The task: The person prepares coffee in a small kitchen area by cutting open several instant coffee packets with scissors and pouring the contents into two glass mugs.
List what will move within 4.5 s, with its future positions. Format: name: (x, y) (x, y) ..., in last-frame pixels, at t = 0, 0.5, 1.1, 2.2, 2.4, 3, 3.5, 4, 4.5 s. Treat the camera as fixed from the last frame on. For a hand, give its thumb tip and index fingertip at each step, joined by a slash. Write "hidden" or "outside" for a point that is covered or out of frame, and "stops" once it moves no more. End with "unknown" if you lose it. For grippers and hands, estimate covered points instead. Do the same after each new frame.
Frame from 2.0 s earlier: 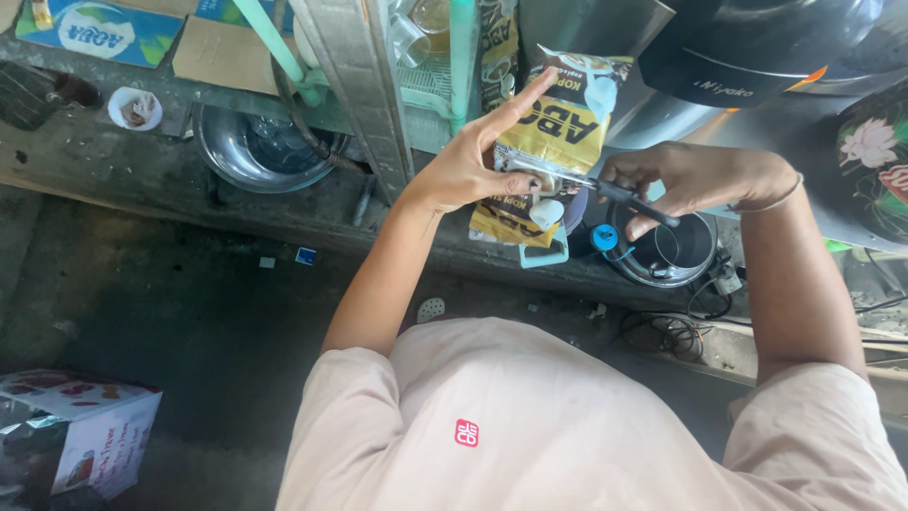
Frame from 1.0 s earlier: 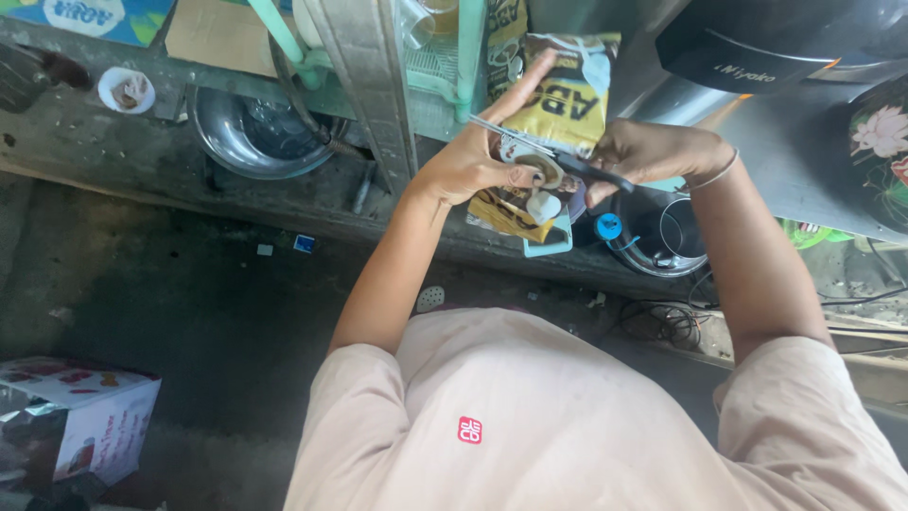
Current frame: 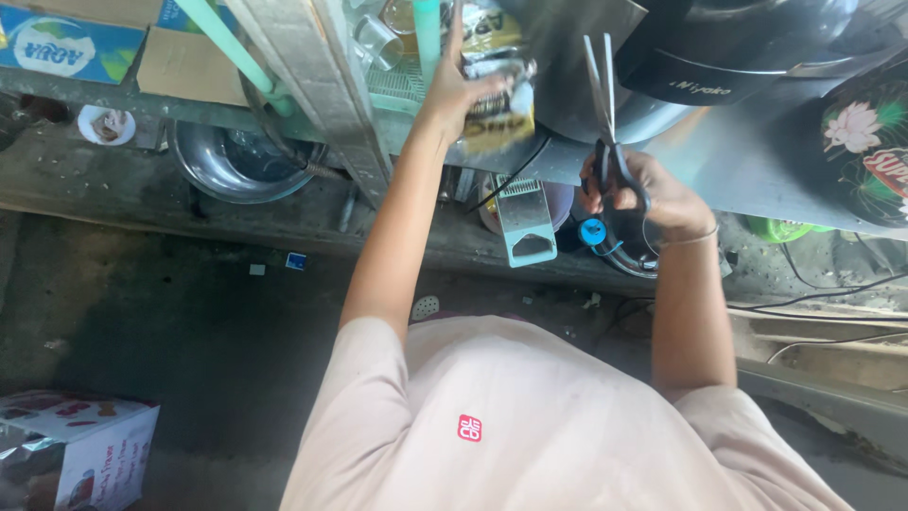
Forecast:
black-handled scissors: (610, 142) (591, 161) (441, 159) outside outside outside outside outside outside
yellow ABC coffee packet: (498, 111) (499, 158) (391, 210) outside outside outside outside outside outside
left hand: (509, 91)/(466, 7) (504, 139)/(452, 66) (378, 212)/(294, 201) outside outside outside outside stops
right hand: (619, 207)/(587, 179) (570, 207)/(570, 181) (428, 215)/(415, 186) outside outside outside outside outside outside

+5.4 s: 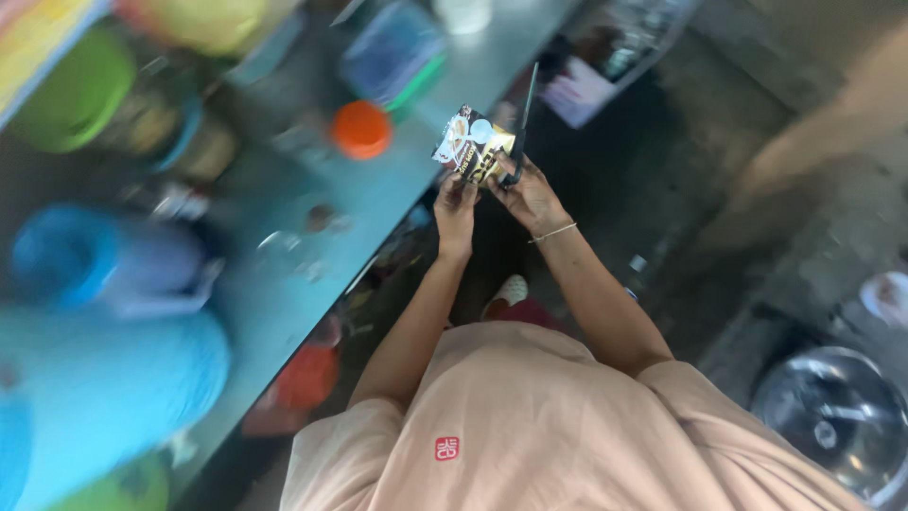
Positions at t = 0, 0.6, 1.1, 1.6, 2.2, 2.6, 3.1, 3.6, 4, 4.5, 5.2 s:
black-handled scissors: (521, 139) (733, 120) (795, 35) (895, 143) (698, 510) outside outside outside outside outside outside
yellow ABC coffee packet: (472, 146) (639, 94) outside hidden hidden hidden hidden hidden hidden hidden hidden
left hand: (472, 186)/(466, 175) (627, 114)/(624, 100) (690, 0)/(678, 6) (774, 160)/(762, 158) (725, 492)/(699, 472) outside outside outside outside outside outside
right hand: (502, 159)/(498, 152) (719, 110)/(702, 118) (776, 36)/(775, 43) (871, 133)/(877, 145) (701, 470)/(695, 486) outside outside outside outside outside outside

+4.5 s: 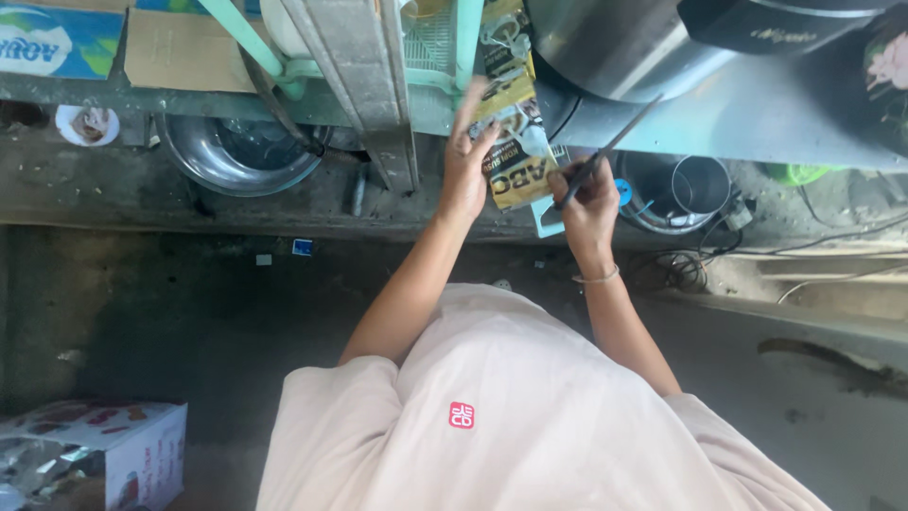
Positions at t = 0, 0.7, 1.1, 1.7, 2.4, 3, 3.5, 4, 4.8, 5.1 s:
black-handled scissors: (596, 159) (616, 236) (601, 219) (589, 218) (596, 227) (592, 241) (578, 231) (571, 226) (599, 145) (570, 95)
yellow ABC coffee packet: (516, 159) (510, 180) (491, 199) (474, 203) (468, 205) (467, 217) (468, 233) (482, 254) (534, 138) (530, 92)
strip of yellow coffee packets: (504, 60) (503, 81) (490, 86) (486, 77) (488, 75) (489, 77) (489, 74) (491, 72) (502, 1) (502, 1)
left hand: (496, 125)/(476, 86) (520, 158)/(536, 120) (516, 172)/(545, 128) (501, 179)/(531, 134) (492, 178)/(517, 122) (492, 191)/(520, 134) (499, 208)/(532, 150) (507, 242)/(553, 164) (547, 115)/(515, 9) (524, 71)/outside
right hand: (552, 176)/(570, 169) (617, 285)/(626, 231) (607, 279)/(612, 223) (600, 274)/(596, 220) (613, 287)/(597, 234) (602, 303)/(590, 239) (596, 292)/(584, 243) (597, 283)/(582, 235) (591, 205)/(575, 168) (546, 139)/(557, 105)

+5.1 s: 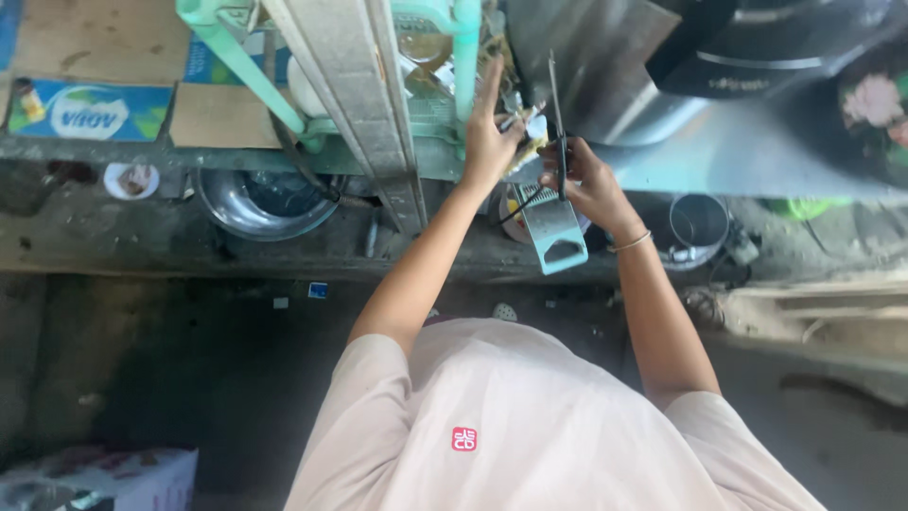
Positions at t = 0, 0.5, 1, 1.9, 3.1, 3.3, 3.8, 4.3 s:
black-handled scissors: (560, 139) (540, 121) (325, 241) outside outside stops
yellow ABC coffee packet: (525, 138) (489, 159) (297, 338) outside outside outside outside outside
left hand: (520, 120)/(495, 59) (483, 158)/(461, 120) (268, 343)/(202, 338) outside outside outside outside outside
right hand: (541, 179)/(551, 149) (527, 164)/(528, 137) (320, 297)/(302, 268) outside outside outside outside outside

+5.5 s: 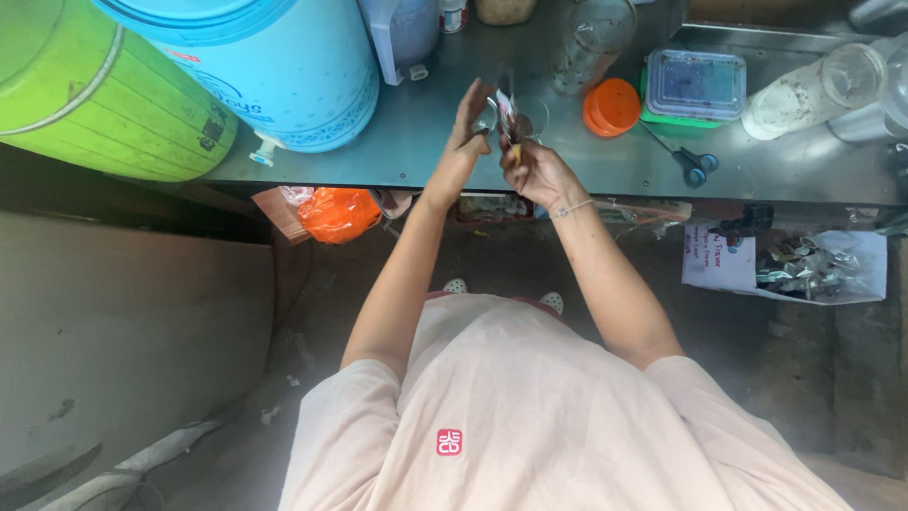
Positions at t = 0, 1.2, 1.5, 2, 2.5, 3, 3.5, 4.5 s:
yellow ABC coffee packet: (508, 125) (525, 109) (500, 114) (485, 109) (482, 116) (482, 122) (495, 123) (836, 249)
left hand: (485, 148)/(481, 83) (471, 153)/(459, 116) (461, 153)/(452, 110) (471, 150)/(466, 101) (470, 151)/(463, 100) (473, 150)/(466, 99) (481, 148)/(475, 100) (800, 256)/(789, 245)
right hand: (523, 136)/(512, 131) (535, 113)/(538, 101) (514, 111)/(517, 99) (499, 107)/(496, 98) (497, 117)/(490, 104) (498, 126)/(493, 112) (515, 131)/(511, 116) (838, 276)/(832, 270)

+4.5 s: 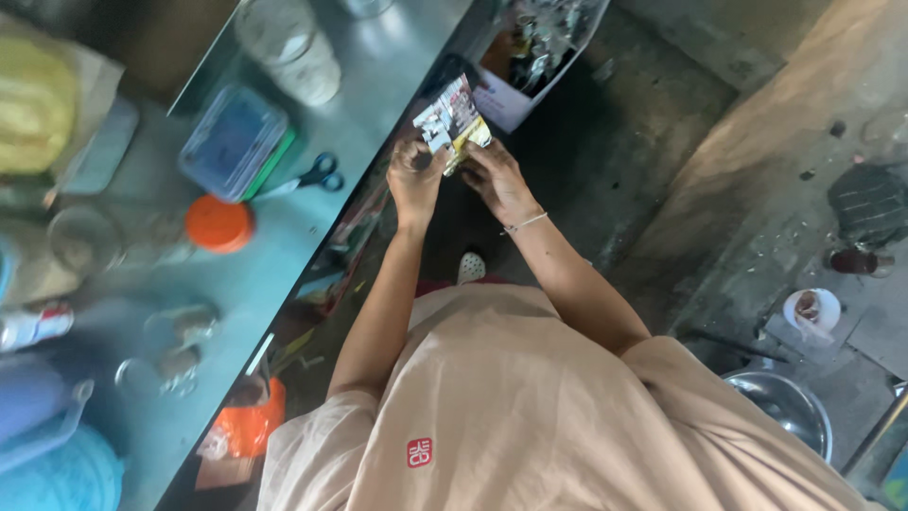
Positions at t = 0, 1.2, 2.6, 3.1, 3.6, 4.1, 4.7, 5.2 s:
yellow ABC coffee packet: (453, 122) (606, 11) hidden hidden hidden hidden hidden hidden
left hand: (445, 151)/(430, 154) (578, 8)/(575, 32) (406, 155)/(406, 160) (321, 281)/(307, 274) (258, 293)/(246, 289) (258, 275)/(267, 277) (306, 210)/(308, 197) (342, 107)/(352, 112)
right hand: (472, 146)/(471, 136) (622, 11)/(619, 7) (385, 87)/(385, 102) (296, 231)/(298, 235) (208, 269)/(215, 270) (218, 253)/(230, 257) (324, 158)/(326, 153) (360, 42)/(366, 58)

